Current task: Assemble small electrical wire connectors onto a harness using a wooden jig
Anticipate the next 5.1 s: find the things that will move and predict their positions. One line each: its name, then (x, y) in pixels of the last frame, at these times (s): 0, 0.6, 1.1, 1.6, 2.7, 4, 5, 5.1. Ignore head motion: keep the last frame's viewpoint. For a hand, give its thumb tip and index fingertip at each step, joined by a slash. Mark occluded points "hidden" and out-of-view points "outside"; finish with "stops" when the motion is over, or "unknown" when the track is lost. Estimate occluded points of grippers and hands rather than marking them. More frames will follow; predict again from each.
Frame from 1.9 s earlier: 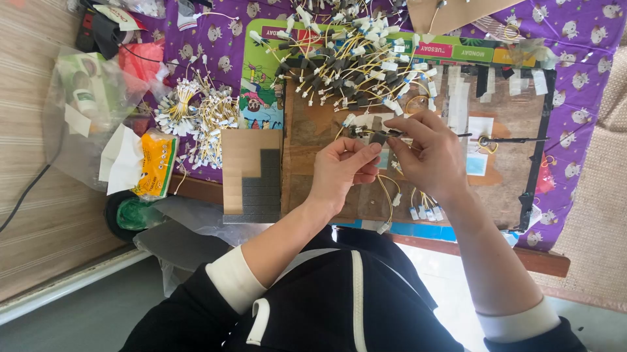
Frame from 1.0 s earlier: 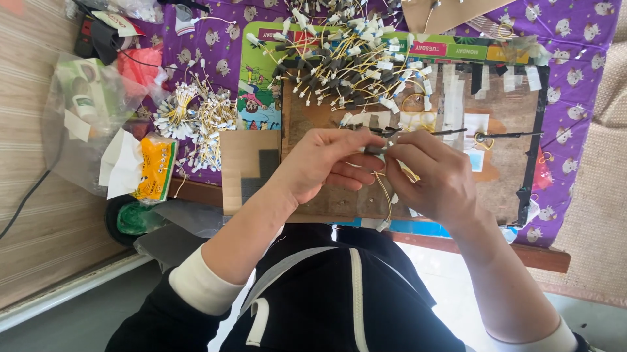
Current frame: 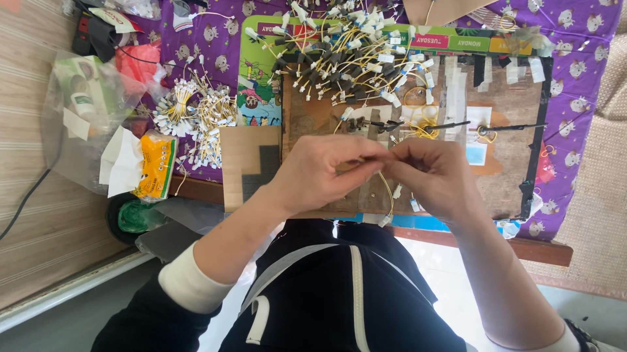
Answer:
yellow wire with white connectors: (390, 193) (369, 174) (387, 144) (382, 129) (387, 125) (388, 157) (309, 59) hidden
gray foam pad: (268, 152) (268, 152) (261, 160) (295, 135) (374, 124) (382, 152) hidden hidden
left hand: (381, 167)/(395, 154) (249, 173)/(247, 157) (269, 165)/(258, 161) (309, 148)/(298, 144) (377, 136)/(365, 145) (369, 139)/(374, 116) (315, 66)/(313, 43) (307, 81)/(283, 43)
right hand: (390, 166)/(384, 169) (378, 179)/(384, 177) (387, 149)/(383, 141) (385, 136)/(384, 128) (389, 134)/(386, 120) (390, 162)/(391, 162) (394, 151)/(391, 155) (385, 173)/(393, 143)

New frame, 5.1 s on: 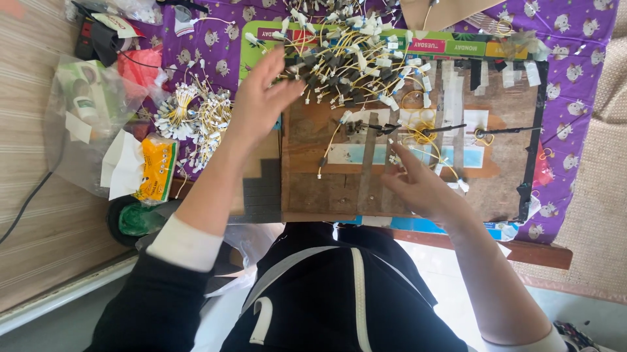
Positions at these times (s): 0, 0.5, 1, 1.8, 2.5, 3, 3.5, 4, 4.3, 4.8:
yellow wire with white connectors: hidden (389, 148) (365, 124) (380, 128) (386, 148) (385, 160) (363, 118) hidden hidden hidden
yellow wire with white connectors: hidden hidden hidden hidden hidden hidden hidden hidden (430, 153) (430, 138)
gray foam pad: (270, 164) (269, 173) (266, 155) (371, 132) (377, 150) (377, 155) hidden hidden hidden hidden
left hand: (305, 83)/(282, 46) (272, 179)/(262, 173) (274, 155)/(259, 155) (377, 131)/(367, 141) (365, 124)/(384, 138) (353, 124)/(373, 115) (379, 122)/(379, 106) (247, 173)/(253, 164) (249, 200)/(240, 177) (257, 196)/(251, 177)
right hand: (383, 174)/(391, 144) (401, 171)/(384, 149) (372, 125)/(365, 125) (388, 130)/(386, 127) (393, 145)/(389, 148) (390, 159)/(389, 161) (417, 140)/(407, 141) (424, 153)/(426, 150) (429, 156)/(431, 151) (430, 143)/(433, 136)

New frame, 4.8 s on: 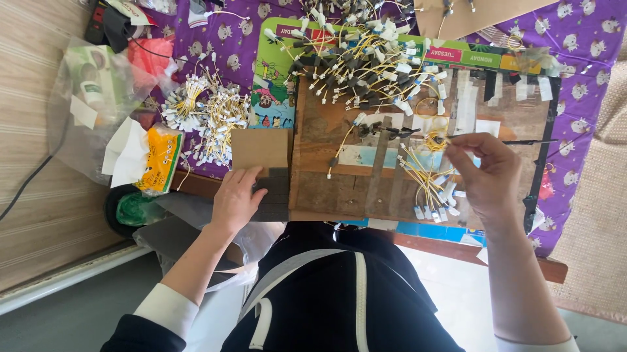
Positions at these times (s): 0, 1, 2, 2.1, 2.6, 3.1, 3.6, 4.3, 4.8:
yellow wire with white connectors: (447, 144) (399, 133) (405, 132) (404, 144) (400, 159) (396, 171) hidden hidden hidden
yellow wire with white connectors: hidden hidden hidden hidden hidden hidden (439, 157) (383, 135) (387, 126)
gray foam pad: (259, 182) (392, 138) (402, 119) (406, 125) (402, 144) (404, 161) hidden hidden hidden
gray foam pad: hidden (281, 170) (281, 170) (281, 170) (281, 170) (281, 170) (281, 170) (278, 180) (326, 146)
left hand: (265, 192)/(261, 173) (391, 143)/(384, 143) (360, 108)/(400, 137) (360, 102)/(400, 131) (383, 149)/(388, 125) (398, 179)/(418, 141) (336, 74)/(324, 43) (278, 188)/(270, 178) (328, 156)/(322, 154)
right hand: (446, 149)/(450, 142) (408, 138)/(407, 122) (412, 135)/(408, 136) (408, 145)/(403, 147) (406, 160)/(402, 161) (400, 178)/(397, 183) (432, 155)/(436, 156) (385, 140)/(381, 135) (397, 124)/(390, 131)

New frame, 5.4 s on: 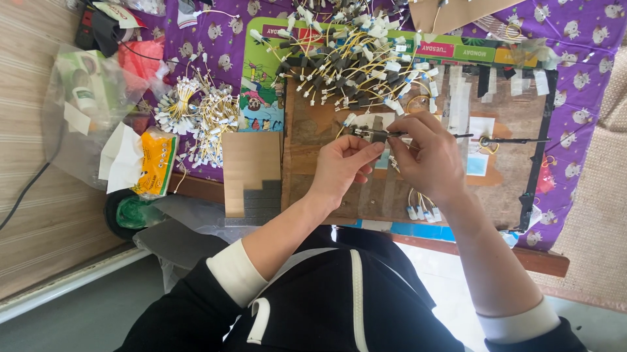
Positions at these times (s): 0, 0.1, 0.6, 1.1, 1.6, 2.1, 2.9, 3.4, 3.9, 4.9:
yellow wire with white connectors: (389, 134) (389, 134) (392, 148) (387, 157) (389, 168) hidden hidden hidden hidden hidden
yellow wire with white connectors: hidden hidden hidden hidden hidden (423, 173) (371, 134) (390, 133) (389, 134) (390, 150)
gray foam pad: (378, 138) (379, 137) (386, 136) (379, 154) (385, 169) hidden hidden hidden hidden hidden
gray foam pad: (271, 185) (271, 185) (271, 185) (271, 185) (271, 185) (271, 185) (266, 182) (379, 141) stops
left hand: (383, 144)/(372, 151) (385, 139)/(371, 149) (345, 112)/(386, 136) (372, 153)/(376, 129) (388, 176)/(404, 150) (292, 142)/(295, 130) (273, 187)/(259, 182) (382, 147)/(370, 152) (383, 144)/(370, 152) (345, 114)/(384, 136)
right hand: (394, 139)/(390, 132) (394, 139)/(390, 134) (398, 146)/(392, 150) (396, 157)/(393, 157) (398, 168)/(393, 176) (420, 170)/(424, 172) (380, 132)/(376, 143) (399, 141)/(392, 125) (398, 141)/(391, 132) (398, 148)/(392, 152)

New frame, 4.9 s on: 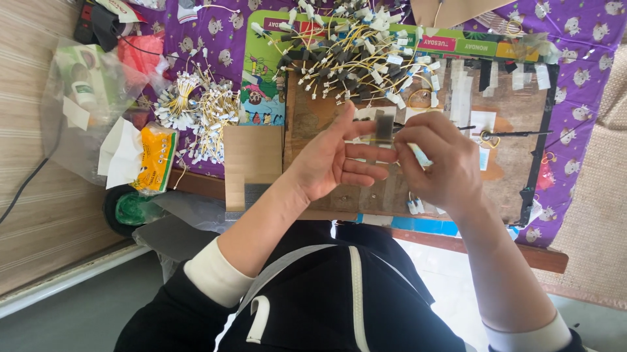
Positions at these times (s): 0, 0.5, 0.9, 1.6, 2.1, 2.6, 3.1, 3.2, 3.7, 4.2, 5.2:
yellow wire with white connectors: (393, 142) (388, 152) (391, 158) hidden hidden hidden hidden hidden hidden hidden hidden
yellow wire with white connectors: hidden hidden hidden hidden (427, 168) (411, 129) (384, 126) (389, 128) (391, 129) (392, 145) (407, 159)
gray foam pad: (384, 128) (381, 148) (387, 157) hidden hidden hidden hidden hidden hidden hidden hidden
gray foam pad: hidden hidden hidden hidden (251, 197) (250, 171) (354, 154) (377, 147) (382, 131) (385, 136) (392, 159)
left hand: (347, 105)/(386, 128) (376, 152)/(375, 122) (388, 173)/(389, 119) (269, 159)/(272, 152) (260, 198)/(249, 197) (266, 171)/(246, 175) (354, 166)/(344, 157) (375, 156)/(367, 152) (384, 132)/(373, 139) (352, 115)/(385, 139) (389, 180)/(392, 169)
right hand: (401, 140)/(395, 144) (397, 151)/(395, 153) (398, 157)/(395, 162) (436, 166)/(437, 172) (430, 160)/(435, 158) (418, 130)/(409, 122) (394, 127)/(389, 127) (401, 133)/(393, 123) (398, 133)/(392, 121) (394, 148)/(390, 150) (407, 153)/(405, 152)

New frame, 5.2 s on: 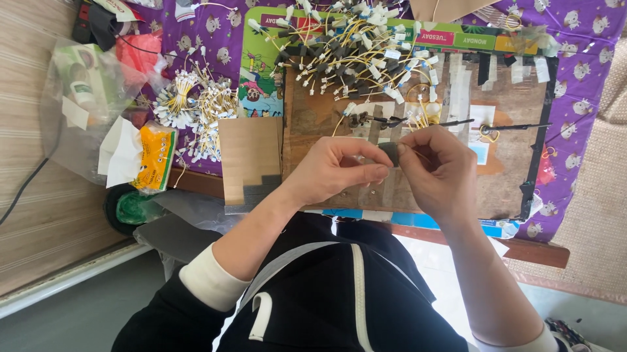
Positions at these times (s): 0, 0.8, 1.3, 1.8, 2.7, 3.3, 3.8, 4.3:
yellow wire with white connectors: (404, 153) (377, 166) (375, 179) hidden hidden hidden hidden hidden
yellow wire with white connectors: hidden hidden hidden (425, 150) (390, 125) (374, 120) (385, 122) (386, 121)
gray foam pad: (389, 153) (368, 159) (368, 177) hidden hidden hidden hidden hidden
gray foam pad: hidden hidden hidden hidden (246, 201) (263, 157) (372, 128) (379, 123)
left hand: (385, 174)/(388, 163) (351, 126)/(364, 119) (374, 187)/(383, 156) (321, 80)/(320, 46) (255, 204)/(241, 199) (266, 165)/(257, 160) (375, 136)/(362, 139) (383, 122)/(368, 137)
right hand: (403, 147)/(401, 146) (384, 161)/(380, 169) (379, 179)/(376, 184) (429, 139)/(428, 140) (400, 131)/(396, 125) (385, 120)/(374, 123) (395, 125)/(390, 115) (393, 126)/(389, 118)

